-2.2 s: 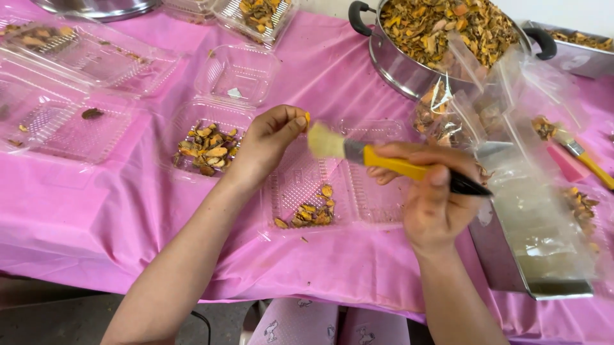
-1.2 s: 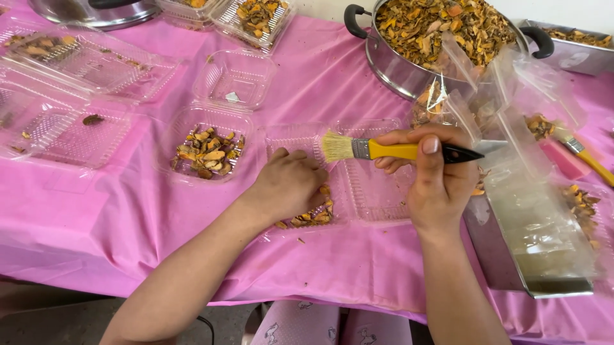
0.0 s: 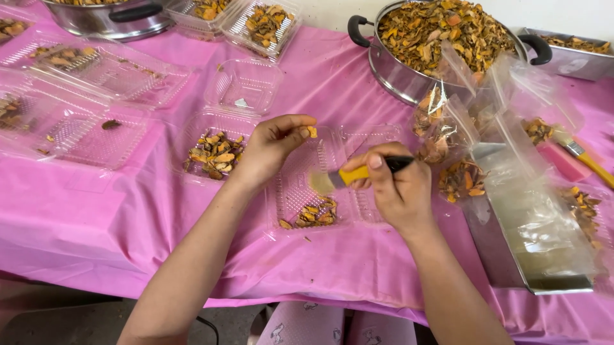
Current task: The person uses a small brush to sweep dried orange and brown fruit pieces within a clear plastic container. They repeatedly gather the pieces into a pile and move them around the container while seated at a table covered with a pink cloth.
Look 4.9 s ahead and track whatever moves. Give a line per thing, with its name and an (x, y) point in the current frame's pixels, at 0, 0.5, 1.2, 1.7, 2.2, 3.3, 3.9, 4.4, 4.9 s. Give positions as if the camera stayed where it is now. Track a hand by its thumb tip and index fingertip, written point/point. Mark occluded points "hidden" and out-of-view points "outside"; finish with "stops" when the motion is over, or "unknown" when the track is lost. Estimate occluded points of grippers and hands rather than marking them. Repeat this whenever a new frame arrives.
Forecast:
yellow and black handled brush: (359, 172) (380, 149) (401, 144) (403, 148) (345, 173) (388, 149) (377, 145) (366, 154) (389, 145)
dried orange fruit piece: hidden hidden hidden (327, 157) (311, 127) hidden hidden hidden hidden
dried orange fruit piece: hidden hidden hidden hidden hidden (309, 171) (303, 123) hidden hidden
left hand: (310, 134)/(317, 119) (302, 124)/(308, 114) (311, 225)/(302, 206) (323, 152)/(329, 156) (305, 123)/(313, 124) (297, 171)/(296, 168) (296, 122)/(303, 120) (240, 94)/(248, 99) (279, 199)/(273, 197)
right hand: (375, 157)/(370, 165) (419, 162)/(400, 148) (435, 139)/(424, 135) (443, 146)/(427, 140) (355, 172)/(350, 169) (414, 148)/(402, 144) (407, 160)/(389, 148) (394, 158)/(375, 150) (418, 147)/(406, 140)

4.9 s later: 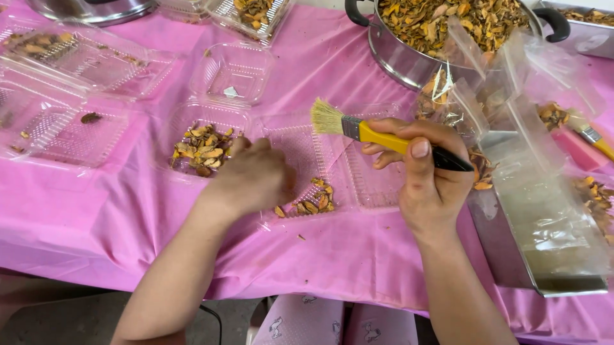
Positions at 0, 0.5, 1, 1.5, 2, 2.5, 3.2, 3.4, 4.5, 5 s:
yellow and black handled brush: (386, 140) (347, 150) (374, 143) (377, 135) (362, 148) (386, 144) (370, 150) (351, 162) (371, 163) (364, 166)
dried orange fruit piece: hidden hidden hidden hidden hidden hidden (298, 126) (271, 110) hidden hidden
left hand: (272, 194)/(266, 193) (288, 127)/(289, 124) (283, 116)/(287, 118) (229, 120)/(224, 128) (309, 134)/(316, 134) (299, 120)/(306, 111) (300, 134)/(300, 123) (271, 117)/(272, 109) (300, 131)/(297, 110) (294, 127)/(300, 117)
right hand: (417, 143)/(404, 134) (374, 164)/(356, 150) (417, 162)/(398, 141) (403, 138)/(384, 128) (384, 155)/(371, 144) (430, 147)/(401, 139) (399, 164)/(381, 152) (358, 154)/(349, 154) (390, 161)/(368, 153) (395, 153)/(373, 153)

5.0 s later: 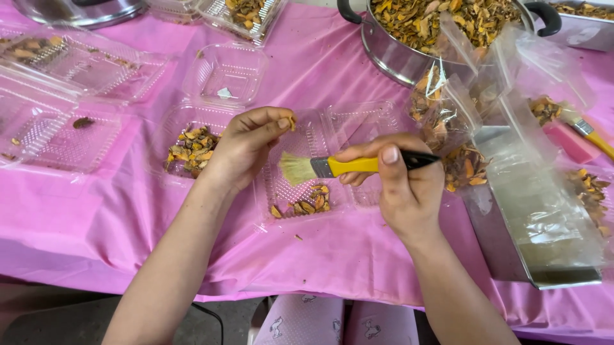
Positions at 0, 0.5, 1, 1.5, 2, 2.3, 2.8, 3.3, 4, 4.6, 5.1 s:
yellow and black handled brush: (357, 165) (380, 140) (386, 136) (389, 137) (375, 145) (360, 150) (370, 146) (387, 140) (376, 160) (382, 155) (390, 154)
dried orange fruit piece: (292, 123) (199, 129) hidden hidden hidden hidden hidden hidden hidden hidden hidden
left hand: (286, 126)/(292, 116) (191, 141)/(199, 135) (308, 192)/(306, 198) (312, 183)/(304, 187) (285, 130)/(285, 103) (285, 128)/(285, 101) (207, 142)/(210, 140) (305, 162)/(301, 163) (225, 123)/(224, 121) (293, 177)/(278, 188) (301, 194)/(305, 194)
right hand: (387, 151)/(365, 151) (416, 129)/(390, 130) (421, 127)/(398, 126) (422, 128)/(402, 129) (413, 146)/(388, 139) (391, 159)/(370, 146) (394, 140)/(378, 140) (421, 141)/(402, 133) (406, 148)/(385, 148) (413, 144)/(396, 142) (421, 141)/(402, 139)

